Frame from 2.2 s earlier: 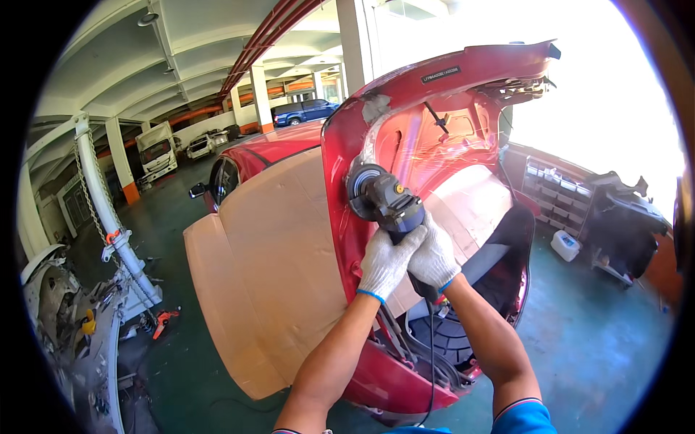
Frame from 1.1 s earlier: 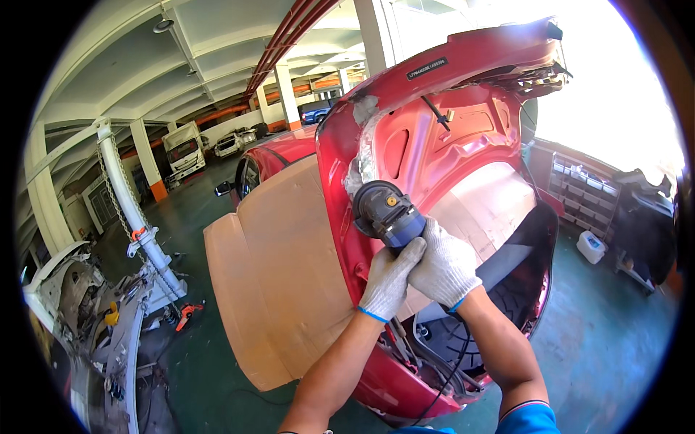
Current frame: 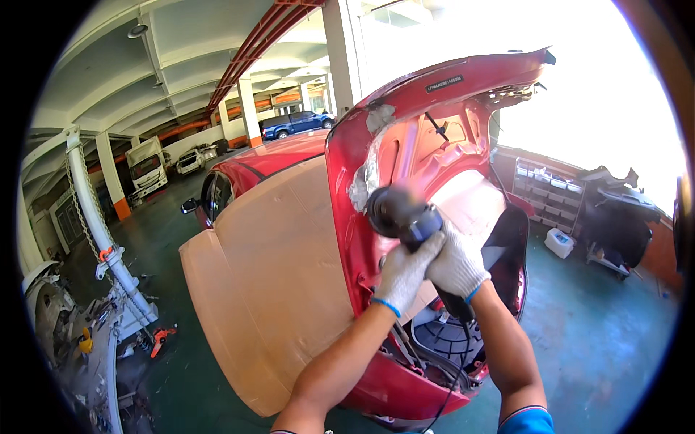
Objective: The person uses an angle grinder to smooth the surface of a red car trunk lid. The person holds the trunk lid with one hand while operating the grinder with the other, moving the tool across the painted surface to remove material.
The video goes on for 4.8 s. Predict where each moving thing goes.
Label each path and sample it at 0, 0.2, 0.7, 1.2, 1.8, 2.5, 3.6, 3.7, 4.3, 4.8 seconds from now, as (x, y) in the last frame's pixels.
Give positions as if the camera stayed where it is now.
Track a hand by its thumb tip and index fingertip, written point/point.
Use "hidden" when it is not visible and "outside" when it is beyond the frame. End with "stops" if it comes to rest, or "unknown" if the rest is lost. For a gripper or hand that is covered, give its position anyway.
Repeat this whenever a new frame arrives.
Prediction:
black angle grinder: (416, 226) (423, 234) (423, 215) (423, 216) (421, 216) (417, 224) (402, 206) (407, 214) (391, 206) (382, 201)
left hand: (437, 235)/(437, 232) (443, 246)/(444, 251) (441, 223)/(445, 227) (438, 224)/(444, 226) (437, 228)/(441, 230) (433, 242)/(439, 237) (411, 217)/(442, 200) (418, 226)/(444, 210) (394, 214)/(427, 199) (383, 210)/(421, 192)
right hand: (415, 259)/(433, 226) (421, 269)/(443, 242) (425, 245)/(442, 219) (428, 247)/(443, 219) (421, 254)/(435, 225) (417, 262)/(437, 219) (429, 239)/(432, 183) (431, 252)/(438, 195) (414, 235)/(417, 185) (406, 230)/(411, 180)

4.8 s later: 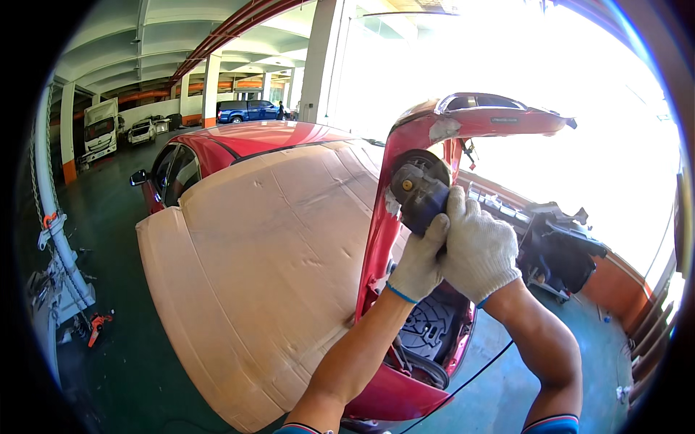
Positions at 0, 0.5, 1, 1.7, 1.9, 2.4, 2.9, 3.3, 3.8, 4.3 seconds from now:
black angle grinder: (426, 206) (430, 217) (428, 211) (432, 215) (433, 218) (435, 216) (432, 237) (431, 252) (421, 215) (425, 215)
left hand: (436, 216)/(455, 204) (441, 227)/(455, 217) (450, 220)/(457, 219) (461, 227)/(456, 230) (465, 231)/(456, 230) (462, 234)/(444, 227) (457, 252)/(444, 247) (453, 264)/(441, 257) (441, 225)/(443, 217) (441, 227)/(447, 216)
right hand: (447, 237)/(460, 192) (450, 247)/(461, 201) (445, 251)/(455, 202) (444, 253)/(455, 210) (445, 253)/(454, 213) (431, 249)/(436, 221) (426, 274)/(437, 238) (435, 287)/(445, 254) (442, 252)/(453, 219) (448, 248)/(459, 212)

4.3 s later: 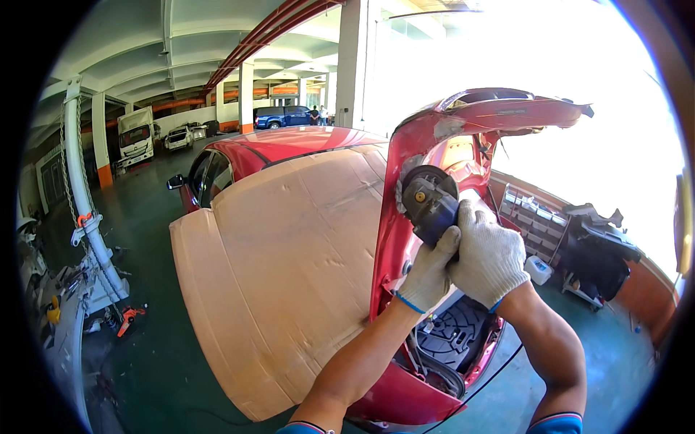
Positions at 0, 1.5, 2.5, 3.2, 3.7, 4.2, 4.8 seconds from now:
black angle grinder: (434, 215) (443, 188) (454, 164) (450, 180) (452, 174) (467, 180) (479, 176)
left hand: (449, 227)/(460, 216) (461, 199)/(473, 196) (478, 170)/(486, 175) (473, 185)/(484, 191) (473, 183)/(487, 194) (488, 188)/(500, 199) (504, 182)/(506, 192)
right hand: (457, 249)/(468, 211) (464, 234)/(480, 201) (469, 208)/(486, 178) (467, 221)/(487, 192) (468, 221)/(490, 192) (483, 225)/(503, 192) (488, 220)/(510, 189)

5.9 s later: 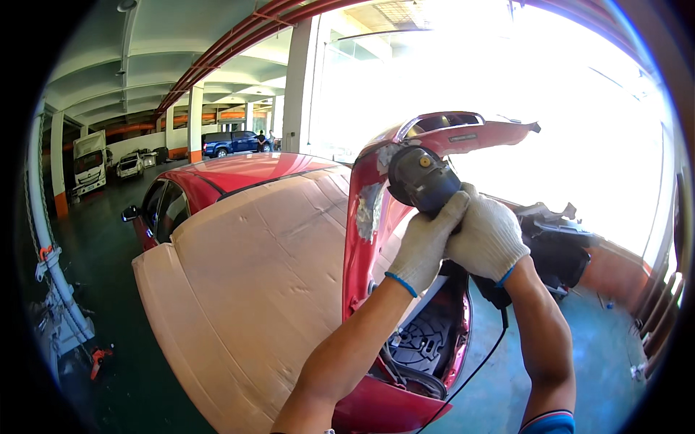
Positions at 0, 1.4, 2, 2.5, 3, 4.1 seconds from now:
black angle grinder: (434, 189) (424, 311) (430, 336) (439, 345) (467, 341) (485, 336)
left hand: (455, 191)/(461, 200) (444, 331)/(430, 321) (438, 353)/(428, 351) (443, 363)/(428, 360) (436, 393)/(425, 386) (509, 360)/(506, 343)
right hand: (450, 229)/(465, 203) (418, 338)/(436, 305) (428, 355)/(434, 335) (439, 363)/(443, 341) (463, 349)/(461, 335) (481, 340)/(478, 338)

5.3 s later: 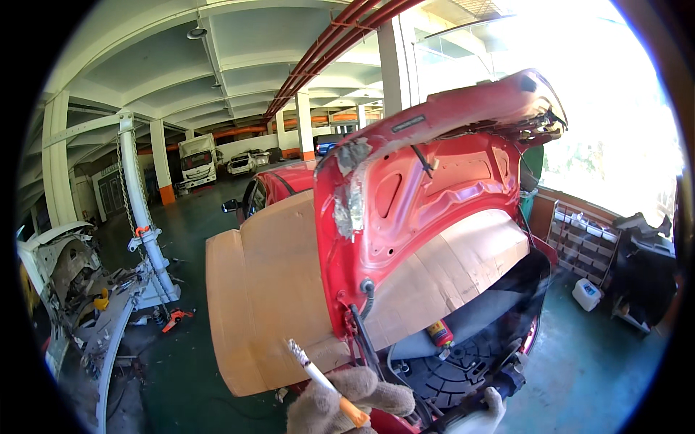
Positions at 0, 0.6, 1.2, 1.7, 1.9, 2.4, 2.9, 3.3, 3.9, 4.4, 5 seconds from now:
black angle grinder: (494, 393) outside outside hidden hidden hidden hidden hidden (576, 428) (550, 432) (550, 431)
red car trunk lid: (424, 179) (424, 179) (454, 183) (461, 195) (515, 221) (544, 270) (560, 289) (571, 314) (527, 298) (521, 301) (520, 298)
lit cigarette: (327, 383) (227, 409) hidden hidden hidden hidden hidden hidden hidden hidden hidden
left hand: (370, 433)/(311, 393) outside (448, 110)/(422, 88) (591, 210)/(563, 171) (617, 290)/(599, 246) (573, 358)/(586, 331) (538, 397)/(557, 371) (547, 414)/(563, 376) (446, 303)/(461, 283) (449, 303)/(466, 288) (452, 303)/(467, 287)
right hand: (492, 388)/(489, 387) (490, 430)/outside outside unknown

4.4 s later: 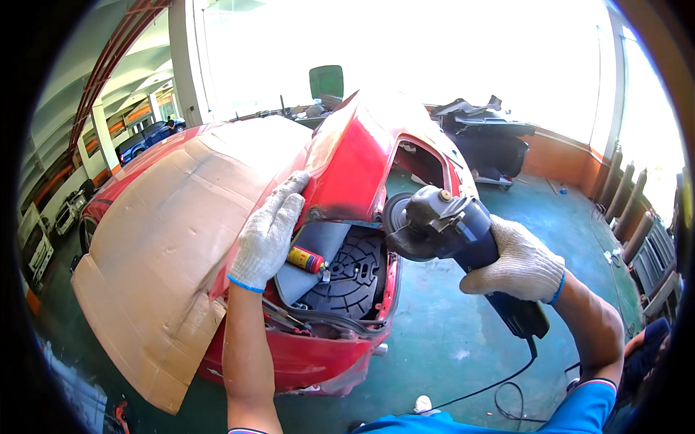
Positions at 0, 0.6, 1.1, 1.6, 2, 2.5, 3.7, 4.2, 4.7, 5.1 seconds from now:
black angle grinder: (469, 241) (468, 241) (496, 246) (433, 232) (419, 231) (439, 225) (405, 199) (428, 171) (413, 202) (393, 188)
red car trunk lid: (358, 168) (355, 166) (347, 170) (317, 167) (309, 171) hidden (297, 172) (301, 173) (303, 169) (291, 177)
left hand: (293, 196)/(301, 180) (295, 194)/(301, 178) (292, 210)/(298, 188) (283, 218)/(289, 197) (284, 219)/(289, 198) unknown
right hand: (467, 286)/(465, 249) (463, 288)/(467, 251) (483, 292)/(487, 252) (428, 296)/(437, 229) (413, 295)/(428, 233) (426, 288)/(445, 225) (413, 261)/(425, 205) (442, 249)/(441, 188) (418, 278)/(431, 226) (405, 258)/(412, 207)

